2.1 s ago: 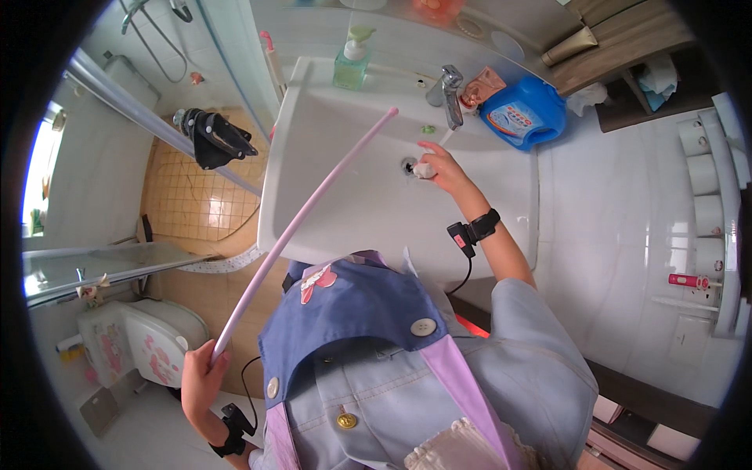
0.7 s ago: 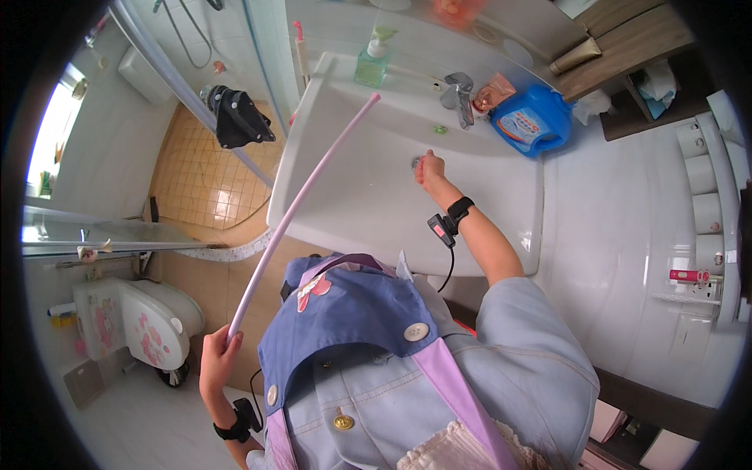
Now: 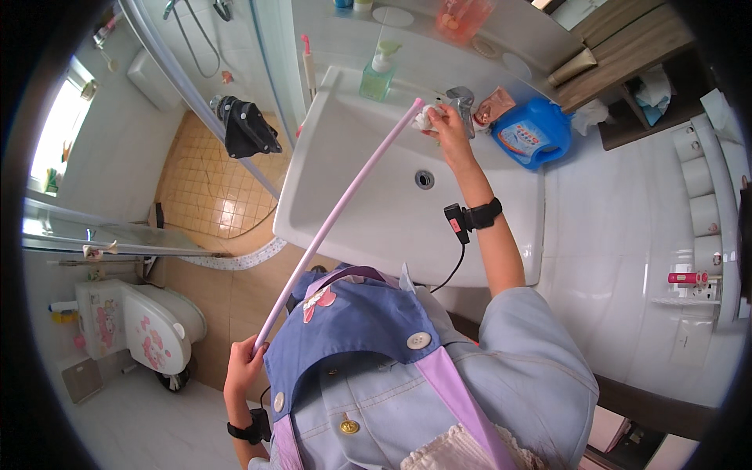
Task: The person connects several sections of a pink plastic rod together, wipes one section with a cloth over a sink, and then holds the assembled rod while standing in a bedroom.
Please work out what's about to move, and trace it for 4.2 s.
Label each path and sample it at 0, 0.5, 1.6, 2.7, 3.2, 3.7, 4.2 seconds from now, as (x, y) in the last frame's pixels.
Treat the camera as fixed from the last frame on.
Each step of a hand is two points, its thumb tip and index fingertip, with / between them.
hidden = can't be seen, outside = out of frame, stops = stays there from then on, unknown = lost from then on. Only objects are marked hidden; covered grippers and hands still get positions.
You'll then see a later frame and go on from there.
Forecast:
pink telescopic rod: (330, 220) (330, 210) (358, 220) (358, 211) (369, 201) (348, 202) (366, 173)
white wipe cloth: (423, 119) (388, 131) (462, 126) (446, 164) (476, 93) (484, 86) (435, 93)
left hand: (265, 344)/(264, 348) (274, 342)/(267, 342) (284, 347)/(278, 343) (280, 343)/(276, 339) (278, 334)/(276, 327) (259, 316)/(257, 316) (286, 303)/(282, 319)
right hand: (429, 110)/(427, 108) (395, 118)/(401, 103) (480, 117)/(478, 113) (442, 166)/(445, 161) (511, 94)/(496, 79) (502, 61)/(496, 66) (458, 58)/(452, 67)

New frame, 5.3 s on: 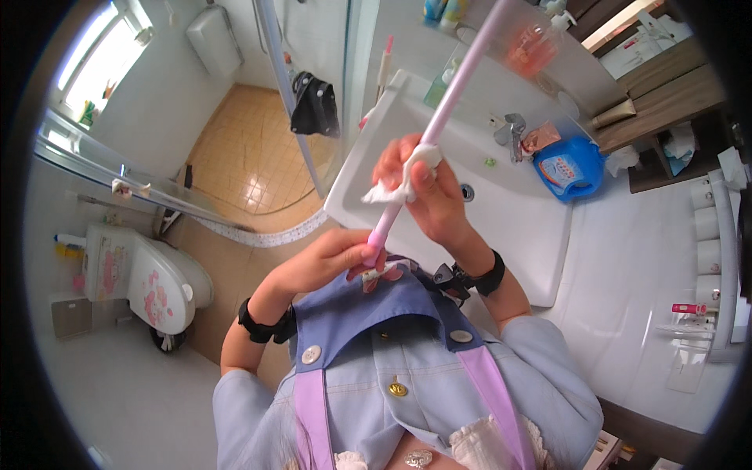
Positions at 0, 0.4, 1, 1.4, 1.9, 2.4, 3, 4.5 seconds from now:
pink telescopic rod: (455, 92) (483, 96) (504, 180) (452, 197) (446, 210) (443, 192) (458, 208) (109, 283)
white wipe cloth: (407, 179) (392, 214) (594, 148) (628, 171) (616, 185) (612, 186) (615, 209) (467, 149)
left hand: (377, 247)/(377, 268) (381, 236)/(389, 242) (314, 229)/(324, 252) (261, 216)/(276, 241) (264, 222)/(280, 249) (256, 208)/(275, 214) (259, 211)/(277, 207) unknown
right hand: (418, 174)/(396, 168) (394, 217)/(385, 195) (648, 165)/(626, 158) (646, 169)/(638, 182) (637, 179)/(626, 190) (634, 182)/(623, 195) (633, 206)/(622, 218) (449, 177)/(411, 140)

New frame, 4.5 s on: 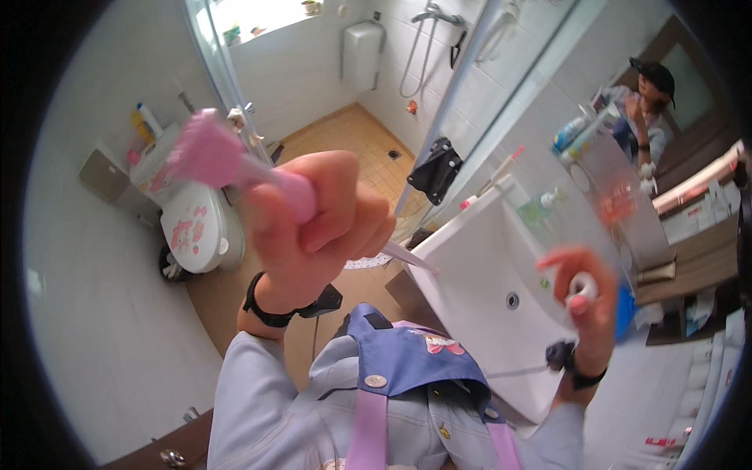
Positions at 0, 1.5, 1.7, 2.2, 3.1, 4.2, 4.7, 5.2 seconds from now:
pink telescopic rod: (382, 243) (212, 197) (226, 203) (233, 207) (332, 191) (357, 240) (424, 261) (402, 243)
white wipe cloth: (583, 289) (478, 275) (483, 299) (480, 307) (459, 264) (519, 296) (549, 236) (549, 236)
left hand: (214, 194)/(308, 236) (363, 215)/(349, 211) (381, 223)/(358, 228) (375, 234)/(367, 235) (435, 245)/(439, 245) (430, 258)/(421, 257) (437, 273)/(417, 269) (462, 262)/(455, 262)
right hand: (580, 302)/(548, 264) (446, 289)/(461, 249) (482, 257)/(465, 253) (459, 277)/(459, 269) (462, 273)/(485, 257) (537, 295)/(538, 287) (553, 264)/(545, 264) (522, 277)/(524, 270)

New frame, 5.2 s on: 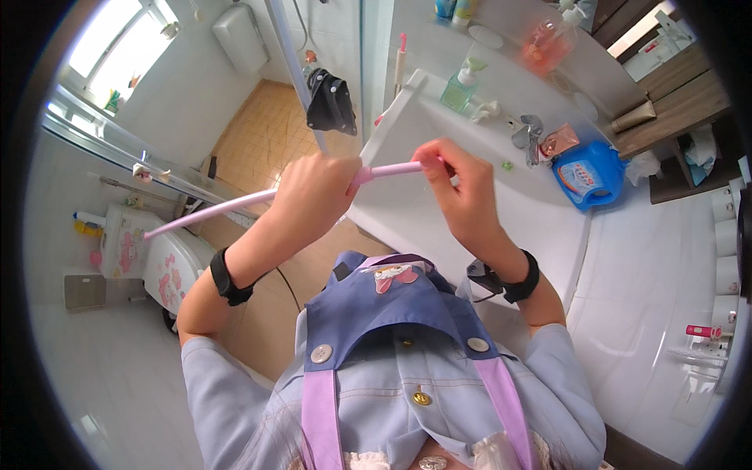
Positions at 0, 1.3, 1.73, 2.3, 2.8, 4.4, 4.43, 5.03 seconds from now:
pink telescopic rod: (261, 196) (373, 235) (385, 234) (402, 256) (496, 370) outside outside outside
left hand: (352, 179)/(345, 183) (460, 242)/(451, 247) (469, 256)/(459, 252) (479, 290)/(463, 271) (483, 379)/(479, 355) outside outside outside
right hand: (413, 160)/(422, 151) (588, 255)/(607, 216) (604, 257)/(608, 233) (583, 307)/(605, 283) (577, 442)/(621, 412) outside outside outside

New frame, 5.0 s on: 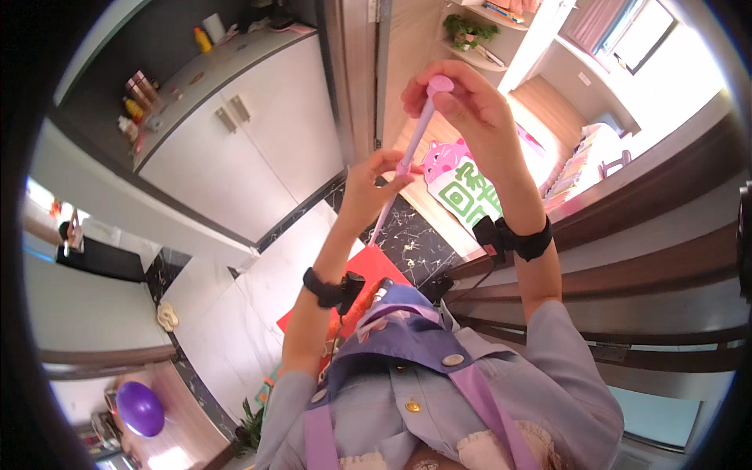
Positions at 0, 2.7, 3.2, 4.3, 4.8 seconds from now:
pink telescopic rod: (390, 202) (462, 53) (491, 60) (470, 75) (478, 73)
left hand: (417, 177)/(409, 159) (388, 19)/(391, 15) (384, 20)/(388, 16) stops
right hand: (439, 92)/(422, 82) (627, 175)/(625, 172) (624, 163)/(620, 161) (602, 209)/(598, 194) (610, 202)/(607, 193)

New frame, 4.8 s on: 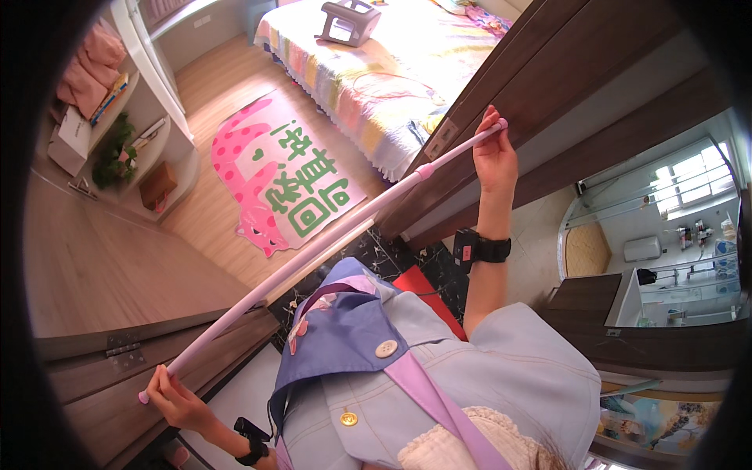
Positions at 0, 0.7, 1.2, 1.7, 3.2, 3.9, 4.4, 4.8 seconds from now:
pink telescopic rod: (327, 241) (335, 238) (324, 231) (330, 235) (340, 234) stops
right hand: (515, 123)/(498, 114) (522, 123)/(508, 115) (514, 119)/(497, 110) (505, 118)/(494, 112) (520, 126)/(507, 117) (513, 121)/(505, 116) (516, 116)/(502, 117) (516, 121)/(511, 120)

